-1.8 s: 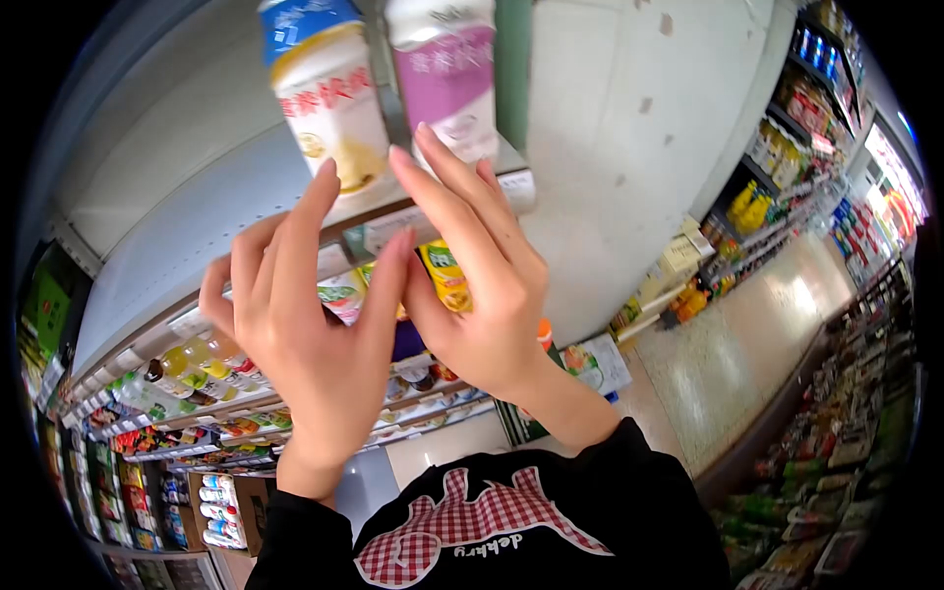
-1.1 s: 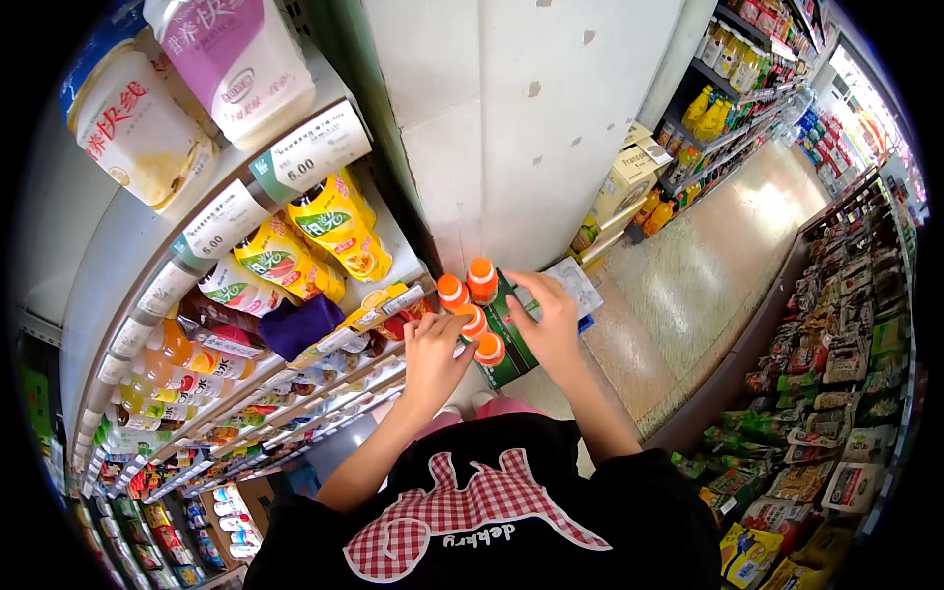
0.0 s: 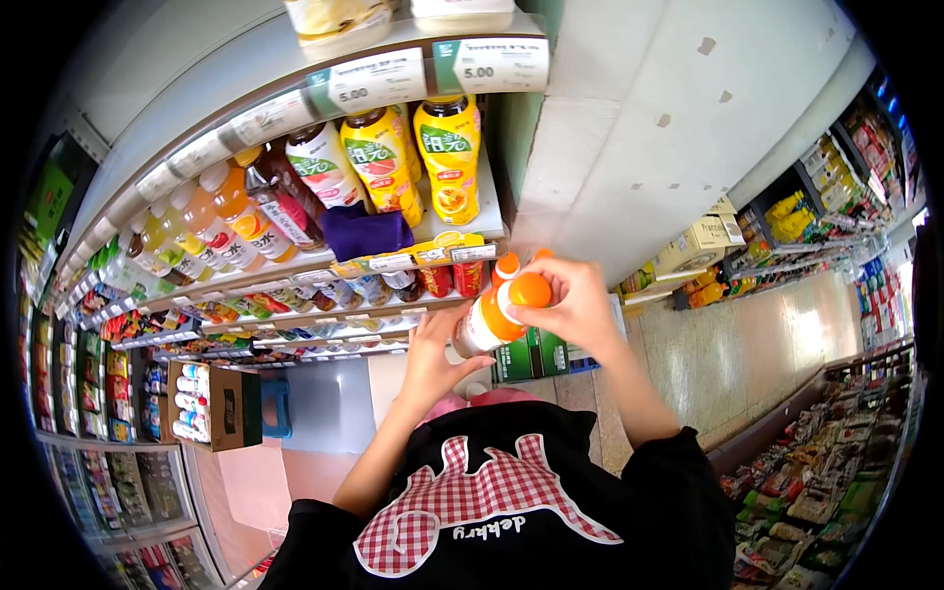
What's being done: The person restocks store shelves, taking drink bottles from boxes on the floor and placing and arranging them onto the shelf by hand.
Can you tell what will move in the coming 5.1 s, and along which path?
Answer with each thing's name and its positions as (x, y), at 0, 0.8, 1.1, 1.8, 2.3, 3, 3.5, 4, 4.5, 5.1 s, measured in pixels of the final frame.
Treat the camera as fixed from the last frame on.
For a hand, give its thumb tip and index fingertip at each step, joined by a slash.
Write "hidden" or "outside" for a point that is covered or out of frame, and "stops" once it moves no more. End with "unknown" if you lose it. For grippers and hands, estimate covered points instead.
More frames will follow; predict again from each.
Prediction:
orange-capped white drink bottle: (494, 317) (284, 373) (79, 216) hidden outside outside outside outside outside outside
left hand: (492, 363)/(472, 308) (372, 427)/(325, 348) (178, 328)/(135, 243) (167, 20)/(140, 16) (198, 6)/(183, 17) (228, 63)/(200, 65) (252, 32)/(223, 37) (231, 40)/(209, 30) (191, 185)/(156, 135) (463, 296)/(468, 276)
right hand: (512, 316)/(519, 287) (280, 399)/(204, 306) (100, 270)/(93, 81) unknown

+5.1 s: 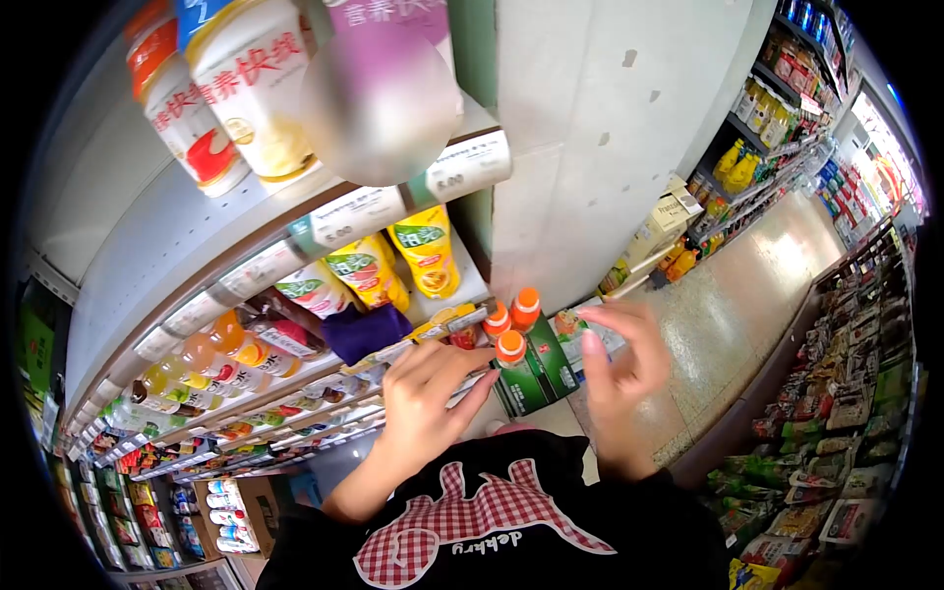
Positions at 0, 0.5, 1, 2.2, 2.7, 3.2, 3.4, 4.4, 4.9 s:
orange-capped white drink bottle: (509, 350) (510, 348) (508, 348) (504, 413) (282, 382) (81, 142) (115, 123) (160, 126) (162, 119)
left hand: (484, 375)/(485, 359) (505, 378)/(502, 355) (492, 400)/(481, 386) (526, 435)/(446, 421) (341, 455)/(217, 439) (112, 226)/(42, 233) (143, 191)/(81, 188) (188, 224)/(150, 201) (195, 211)/(160, 195)
right hand: (580, 329)/(591, 310) (523, 352)/(522, 327) (507, 350)/(513, 333) (499, 480)/(510, 406) (346, 521)/(249, 446) unknown

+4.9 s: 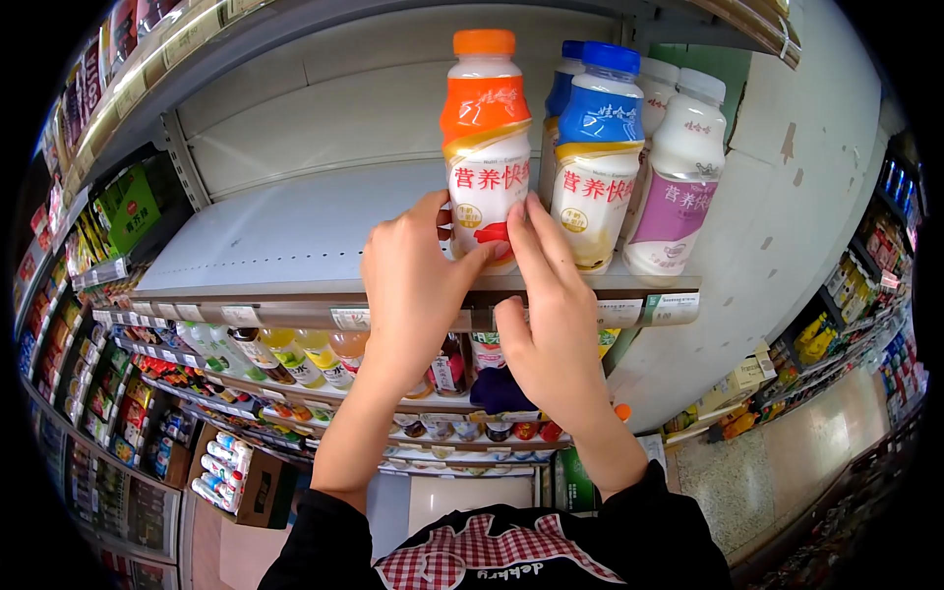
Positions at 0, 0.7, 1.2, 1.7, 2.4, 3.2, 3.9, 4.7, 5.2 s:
orange-capped white drink bottle: (621, 413) (621, 413) (621, 413) (621, 413) (621, 413) (609, 428) (655, 440) (536, 466) (433, 477)
left hand: (493, 245)/(456, 208) (491, 217)/(456, 193) (507, 255)/(474, 198) (587, 414)/(596, 391) (626, 465)/(634, 444) (598, 475)/(598, 454) (628, 471)/(617, 437) (538, 510)/(517, 442) (466, 510)/(426, 453)
right hand: (512, 300)/(523, 205) (499, 258)/(523, 187) (532, 283)/(537, 214) (623, 417)/(623, 381) (653, 421)/(662, 407) (612, 416)/(626, 410) (668, 428)/(687, 418) (542, 474)/(547, 431) (418, 501)/(410, 437)

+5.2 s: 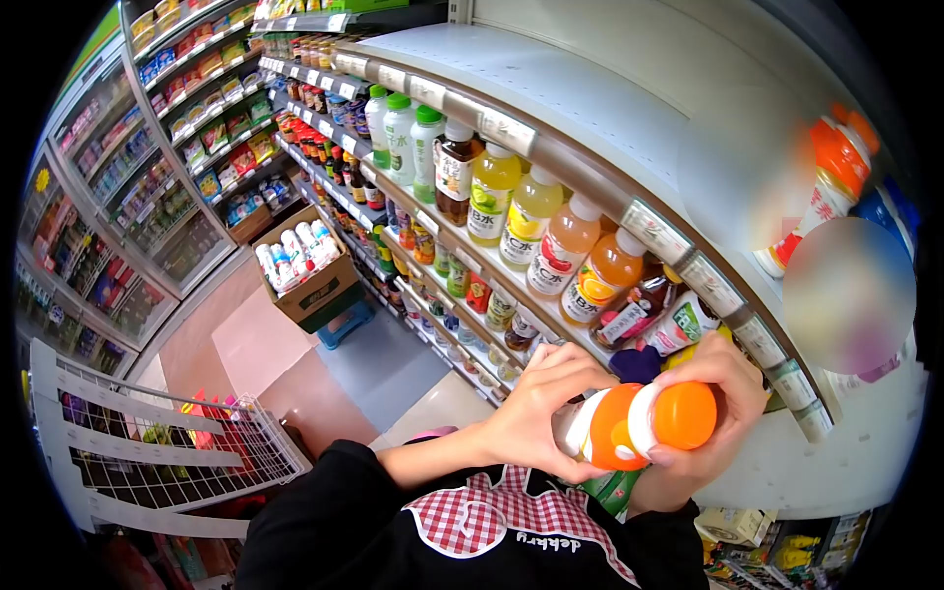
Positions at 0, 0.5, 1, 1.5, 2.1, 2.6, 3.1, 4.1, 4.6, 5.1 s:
orange-capped white drink bottle: (627, 425) (619, 304) (649, 336) (719, 377) (896, 258) (870, 218) (869, 218) (856, 206) (840, 218) (826, 210)
left hand: (597, 468)/(616, 393) (608, 366)/(575, 282) (609, 365)/(587, 286) (641, 418)/(658, 334) (818, 307)/(845, 204) (831, 250)/(841, 176) (837, 240)/(849, 171) (834, 227)/(835, 161) (828, 227)/(820, 170) (779, 255)/(781, 209)
right hand: (631, 445)/(667, 379) (576, 411)/(642, 352) (611, 386)/(664, 352) (703, 420)/(723, 386) (840, 316)/(893, 280) (852, 260)/(887, 236) (864, 253)/(885, 235) (857, 232)/(887, 211) (849, 236)/(872, 212) (809, 266)/(852, 245)

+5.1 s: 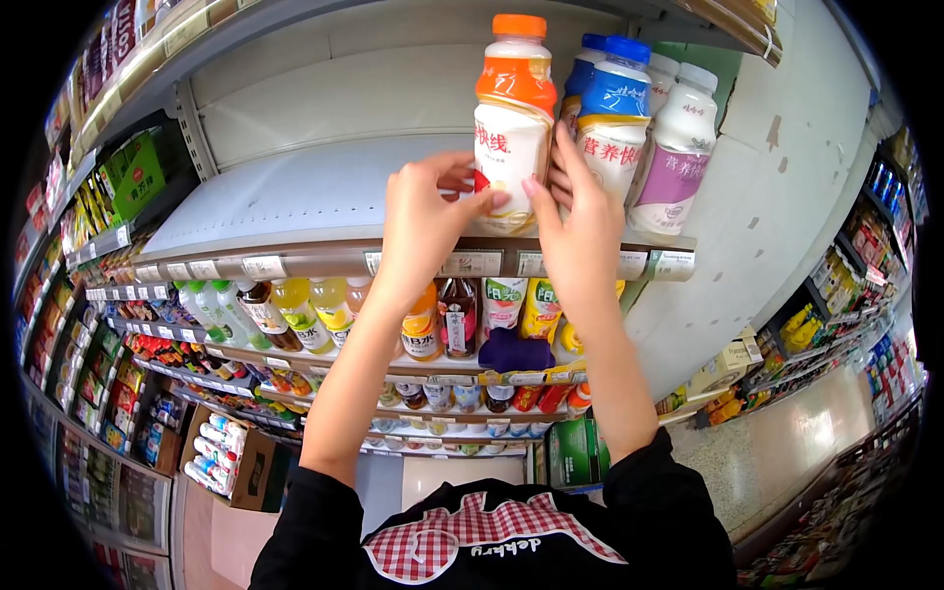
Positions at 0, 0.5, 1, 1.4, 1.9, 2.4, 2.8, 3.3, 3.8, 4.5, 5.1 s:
left hand: (499, 195)/(481, 160) (510, 209)/(477, 191) (510, 206)/(482, 173) (502, 207)/(476, 177) (504, 195)/(479, 169) (500, 183)/(479, 159) (512, 191)/(489, 151) (610, 324)/(616, 281) (653, 387)/(660, 353) (635, 426)/(630, 420) (585, 460)/(584, 450)
right hand: (528, 180)/(559, 128) (520, 199)/(542, 163) (517, 208)/(557, 155) (515, 195)/(555, 157) (529, 194)/(557, 149) (532, 189)/(555, 138) (535, 197)/(552, 157) (629, 315)/(642, 281) (669, 370)/(673, 350) (648, 403)/(648, 395) (611, 439)/(623, 422)

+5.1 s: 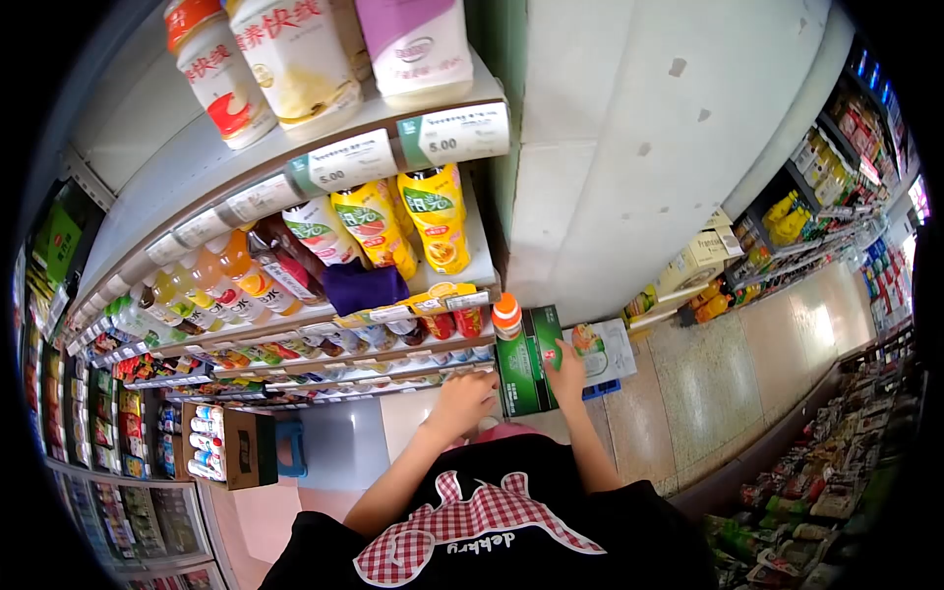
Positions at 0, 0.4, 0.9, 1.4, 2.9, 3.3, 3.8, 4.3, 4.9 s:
orange-capped white drink bottle: (506, 317) (504, 313) (511, 324) (526, 370) (65, 139) (105, 81) (139, 65) (155, 65) (165, 59)
left hand: (494, 400)/(492, 388) (485, 409)/(480, 396) (470, 410)/(463, 396) (530, 410)/(504, 360) unknown
right hand: (547, 364)/(559, 341) (501, 314)/(509, 289) (504, 321)/(517, 309) (524, 351)/(549, 337) (118, 265)/(70, 174) (169, 185)/(123, 117) (186, 172)/(152, 99) (182, 161)/(171, 72) (198, 142)/(171, 57)

